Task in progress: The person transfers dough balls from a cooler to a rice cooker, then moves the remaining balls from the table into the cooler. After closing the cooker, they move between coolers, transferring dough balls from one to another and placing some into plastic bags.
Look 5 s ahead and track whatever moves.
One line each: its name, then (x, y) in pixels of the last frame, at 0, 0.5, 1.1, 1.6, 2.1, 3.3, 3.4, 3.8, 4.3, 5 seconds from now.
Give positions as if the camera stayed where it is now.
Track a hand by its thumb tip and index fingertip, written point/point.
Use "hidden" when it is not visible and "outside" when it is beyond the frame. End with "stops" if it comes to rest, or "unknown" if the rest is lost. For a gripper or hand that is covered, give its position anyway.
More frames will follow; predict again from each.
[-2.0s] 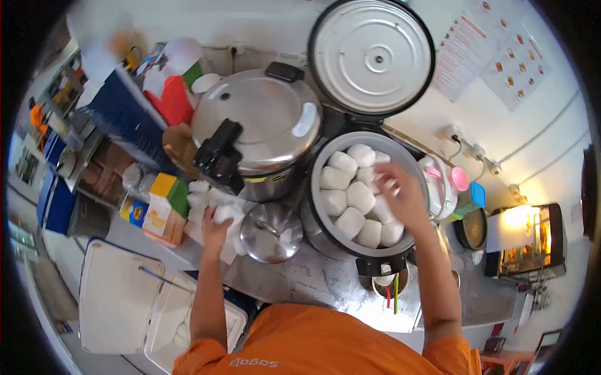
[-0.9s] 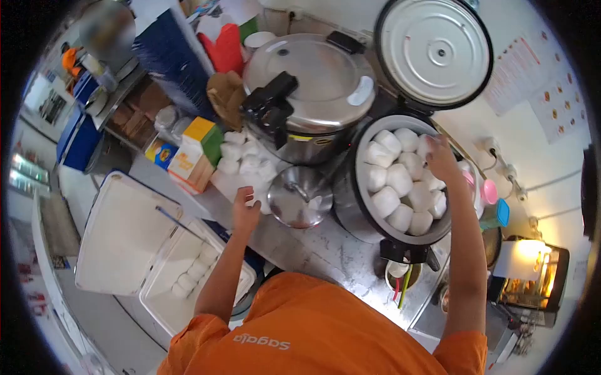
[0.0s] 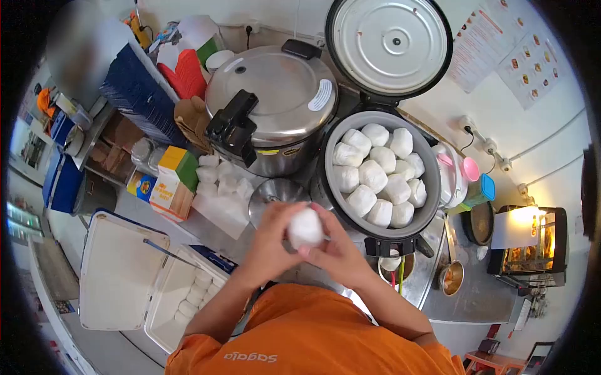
white dough ball: (305, 229) (354, 181) (355, 186) stops
white dough ball: hidden hidden hidden (276, 227) (382, 205) (378, 209) stops
white dough ball: hidden hidden hidden hidden hidden hidden hidden (269, 223) (414, 161) (417, 158)
left hand: (308, 250)/(302, 205) (233, 192)/(221, 179) (225, 193)/(227, 174) (284, 237)/(268, 219) (372, 196)/(379, 180) (220, 185)/(197, 181) (218, 187)/(193, 184) (269, 225)/(263, 196) (257, 193)/(238, 175) (250, 184)/(236, 183)
right hand: (302, 250)/(313, 207) (362, 187)/(355, 171) (355, 208)/(354, 178) (351, 250)/(341, 232) (389, 211)/(400, 193) (370, 276)/(369, 247) (364, 276)/(363, 246) (341, 266)/(349, 226) (418, 166)/(431, 155) (421, 159)/(429, 148)

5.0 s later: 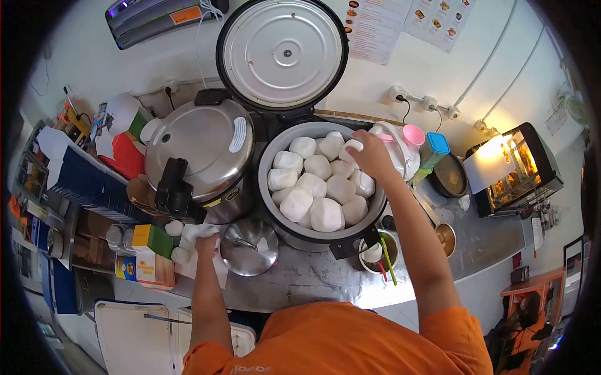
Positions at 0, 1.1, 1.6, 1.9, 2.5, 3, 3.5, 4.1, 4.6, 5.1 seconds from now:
white dough ball: hidden hidden hidden hidden (321, 272) (317, 268) (346, 253) (362, 191) stops
left hand: (216, 234)/(204, 238) (194, 249)/(182, 249) (192, 226)/(178, 222) unknown
right hand: (349, 152)/(354, 138) (373, 174)/(369, 161) (359, 210)/(365, 187) unknown

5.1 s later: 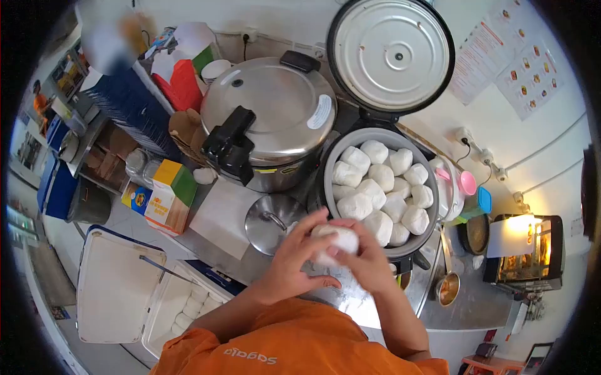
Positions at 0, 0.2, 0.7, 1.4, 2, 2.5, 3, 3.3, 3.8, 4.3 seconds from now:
rice cooker lid: (392, 55) (392, 55) (392, 55) (392, 55) (392, 55) (392, 55) (392, 55) (393, 54) (410, 165) (393, 192)
white dough ball: (333, 244) (378, 173) (351, 175) (350, 177) (350, 177) (350, 177) (350, 177) (350, 177) hidden hidden
white dough ball: hidden hidden hidden (335, 218) (360, 155) (361, 159) (361, 159) (361, 159) hidden hidden
white dough ball: (205, 175) (205, 175) (205, 175) (205, 175) (224, 197) (260, 232) (395, 148) (416, 151) hidden hidden
left hand: (332, 269)/(329, 237) (266, 213)/(249, 197) (230, 179)/(219, 165) (275, 229)/(265, 202) (219, 186)/(205, 170) (257, 233)/(255, 211) (399, 80)/(374, 24) outside (397, 193)/(401, 169) (419, 288)/(415, 246)
right hand: (331, 251)/(339, 218) (361, 179)/(379, 166) (353, 174)/(359, 159) (332, 231)/(331, 195) (368, 170)/(361, 146) (344, 254)/(352, 204) (396, 143)/(402, 132) (478, 151)/(475, 143) (533, 223)/(554, 183) (411, 255)/(429, 240)

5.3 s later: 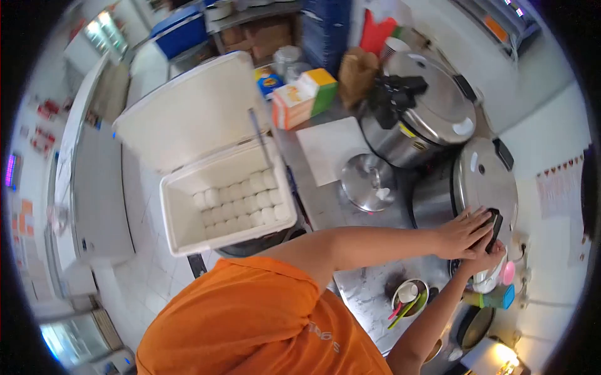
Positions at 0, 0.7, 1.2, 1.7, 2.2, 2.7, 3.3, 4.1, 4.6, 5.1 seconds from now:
blue cooler with hinged lid: (230, 199) (195, 207) (221, 200) (198, 171) (158, 129) (144, 103) (138, 66) (148, 31) (154, 31) (148, 24)
grey bin: (258, 246) (258, 246) (238, 200) (219, 151) (182, 184) (159, 144) (141, 104) (142, 55) (139, 35) (133, 21)
left hand: (469, 259)/(485, 225) (133, 195)/(134, 183) (161, 212)/(170, 215) (153, 180)/(160, 193) (137, 132)/(143, 146) (133, 119)/(135, 131) (137, 75)/(138, 89) (159, 38)/(160, 45) (156, 23)/(154, 22) (158, 17)/(158, 20)
right hand: (491, 232)/(499, 243) (346, 229)/(349, 228) (292, 171)/(296, 169) (277, 134)/(277, 143) (212, 100)/(231, 105) (195, 82)/(215, 85) (180, 50)/(194, 54) (180, 41)/(191, 48) (173, 49)/(177, 58) (153, 63)/(153, 65)

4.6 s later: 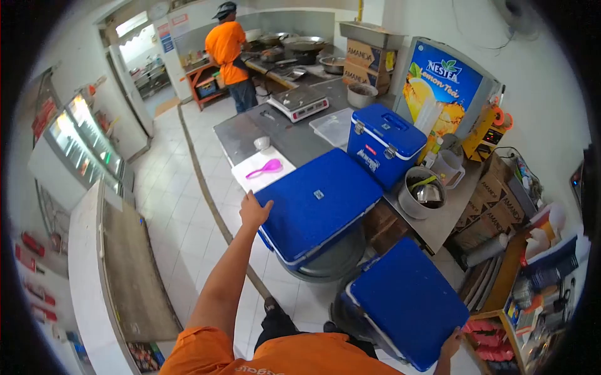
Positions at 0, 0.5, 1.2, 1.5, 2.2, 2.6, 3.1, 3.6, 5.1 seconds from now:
blue cooler with hinged lid: (408, 305) (414, 304) (415, 326) stops
large blue cooler lid: (317, 202) (320, 201) (372, 224) (369, 251) hidden hidden hidden hidden (371, 249)
grey bin: (352, 319) (319, 308) stops
clear plastic bag: outside outside outside outside outside outside outside (121, 323) (157, 269)
left hand: (272, 203)/(253, 194) (271, 185)/(257, 184) (332, 266)/(335, 235) (331, 301)/(346, 269) outside outside outside (79, 315)/(76, 319) (100, 249)/(103, 251)
right hand: (459, 327)/(458, 334) (414, 354)/(429, 361) (370, 322)/(401, 305) (322, 304)/(343, 290) (260, 301)/(262, 296) (178, 300)/(177, 293) (130, 280)/(129, 277) (78, 316)/(79, 316) (105, 247)/(103, 242)

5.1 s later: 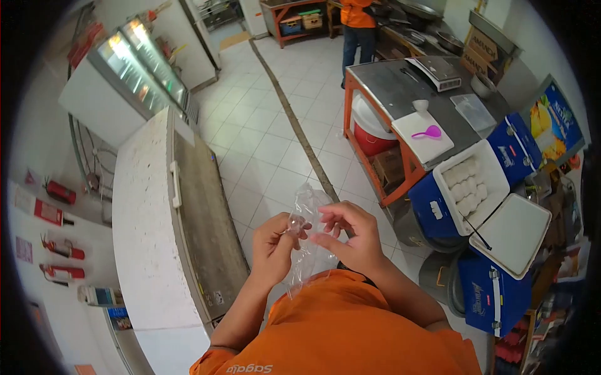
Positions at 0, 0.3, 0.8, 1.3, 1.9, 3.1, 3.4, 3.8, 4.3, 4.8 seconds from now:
clear plastic bag: (308, 234) (330, 215) (338, 179) (320, 126) (336, 95) (360, 111) (357, 119) (330, 178) (320, 145) (330, 133)
left hand: (290, 227)/(303, 232) (330, 185)/(330, 195) (313, 109)/(316, 113) (290, 51)/(292, 56) (307, 32)/(303, 25) (362, 43)/(362, 37) (360, 71)/(351, 64) (328, 82)/(318, 68) (346, 66)/(345, 58) (330, 64)/(331, 58)
right hand: (322, 227)/(323, 218) (376, 170)/(376, 172) (381, 91)/(380, 113) (331, 46)/(339, 40) (384, 53)/(381, 51) (398, 52)/(397, 51) (366, 76)/(376, 80) (379, 83)/(387, 88) (350, 69)/(364, 74) (358, 56)/(374, 58)

